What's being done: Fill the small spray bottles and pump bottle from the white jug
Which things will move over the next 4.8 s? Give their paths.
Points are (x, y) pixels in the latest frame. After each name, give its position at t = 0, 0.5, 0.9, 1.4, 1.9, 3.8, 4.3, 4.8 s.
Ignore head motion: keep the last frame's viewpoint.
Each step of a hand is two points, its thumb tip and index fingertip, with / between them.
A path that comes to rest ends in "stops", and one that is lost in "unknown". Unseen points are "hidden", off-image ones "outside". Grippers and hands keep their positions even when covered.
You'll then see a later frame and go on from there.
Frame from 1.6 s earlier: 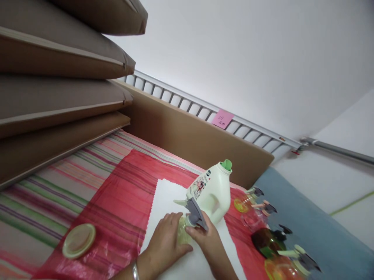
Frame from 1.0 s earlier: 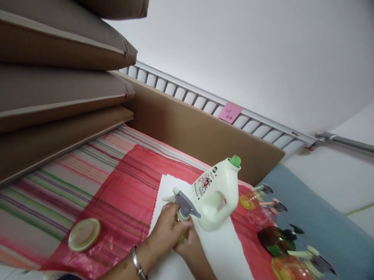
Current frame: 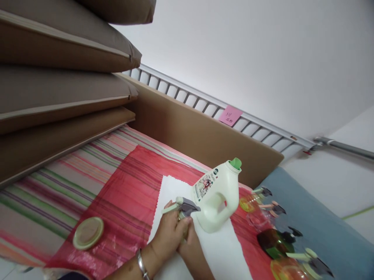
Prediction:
white jug with green spout: (218, 193) (218, 193) (218, 193) (218, 193) (218, 193) hidden hidden (277, 274)
clear yellow spray bottle: (184, 229) (184, 232) (181, 244) (179, 233) (190, 222) (182, 232) stops
gray and pale green trigger spray head: (186, 206) (189, 206) (197, 207) (163, 194) (137, 180) (178, 213) (180, 214) (183, 216)
left hand: (187, 215)/(191, 213) (190, 217)/(192, 205) (191, 218)/(198, 215) (176, 198)/(176, 194) (155, 178)/(156, 184) (192, 224)/(188, 211) (193, 227)/(190, 213) (192, 228)/(191, 214)
right hand: (172, 232)/(178, 213) (173, 229)/(179, 207) (184, 252)/(182, 220) (175, 247)/(180, 213) (189, 225)/(197, 210) unknown

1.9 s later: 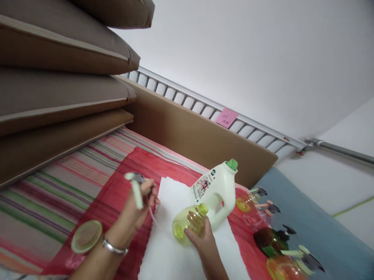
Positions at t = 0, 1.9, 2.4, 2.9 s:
white jug with green spout: (214, 193) hidden hidden (271, 269)
clear yellow spray bottle: (189, 223) (182, 233) stops
gray and pale green trigger spray head: (137, 182) (177, 214) (179, 215) (182, 217)
left hand: (154, 180)/(155, 186) (190, 224)/(187, 212) (192, 227)/(189, 214) (191, 229)/(190, 215)

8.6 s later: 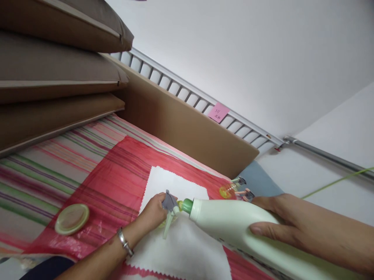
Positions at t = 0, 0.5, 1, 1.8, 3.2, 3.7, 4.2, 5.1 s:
white jug with green spout: hidden (227, 239) (213, 196) (194, 167) stops
clear yellow spray bottle: (171, 217) (166, 214) (167, 213) (169, 211) (166, 210) stops
gray and pale green trigger spray head: (169, 203) (165, 198) (165, 198) (166, 198) (245, 191) (186, 192) (184, 190) (184, 189)

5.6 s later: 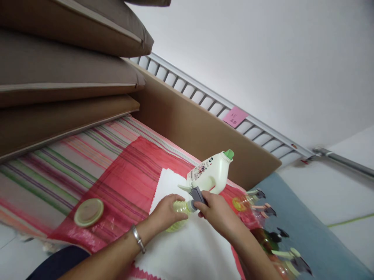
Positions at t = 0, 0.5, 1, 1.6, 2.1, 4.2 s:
clear yellow spray bottle: (177, 215) (179, 212) (180, 210) stops
left hand: (185, 217)/(185, 201) (189, 218)/(187, 197) (195, 213)/(189, 201) (195, 214)/(191, 203) (195, 212)/(194, 200) (189, 209)/(189, 199)

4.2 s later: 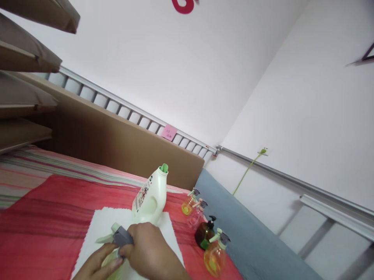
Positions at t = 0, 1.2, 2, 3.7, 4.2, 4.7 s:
clear yellow spray bottle: (115, 265) (109, 274) (144, 275) outside stops
gray and pale green trigger spray head: (122, 236) (119, 238) (169, 234) (241, 254) (242, 259) (242, 259)
left hand: (123, 260)/(125, 243) (120, 268)/(123, 245) (115, 265)/(120, 250) unknown
right hand: (125, 251)/(125, 248) (122, 253)/(123, 252) (171, 246)/(171, 248) (241, 255)/(238, 251) (270, 265)/(260, 265) (207, 270)/outside

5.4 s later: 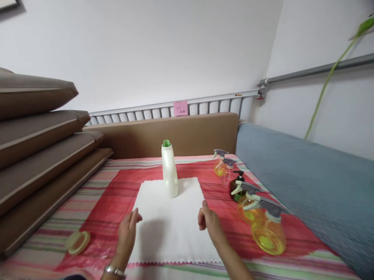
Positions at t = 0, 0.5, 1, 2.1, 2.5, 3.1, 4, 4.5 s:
white jug with green spout: (170, 170) (170, 170) (170, 170) (170, 170) (170, 170) (170, 170) (170, 170) (159, 181)
left hand: (138, 211)/(141, 220) (152, 204)/(156, 225) (163, 207)/(155, 197) (159, 217)/(148, 194) (160, 218)/(149, 194) (160, 225)/(155, 199) (176, 168)/(174, 168) (156, 180)/(154, 180)
right hand: (205, 201)/(201, 224) (213, 213)/(204, 227) (197, 216)/(201, 200) (206, 219)/(207, 194) (206, 220)/(208, 195) (210, 221)/(209, 196) (208, 221)/(206, 209) (208, 222)/(204, 213)

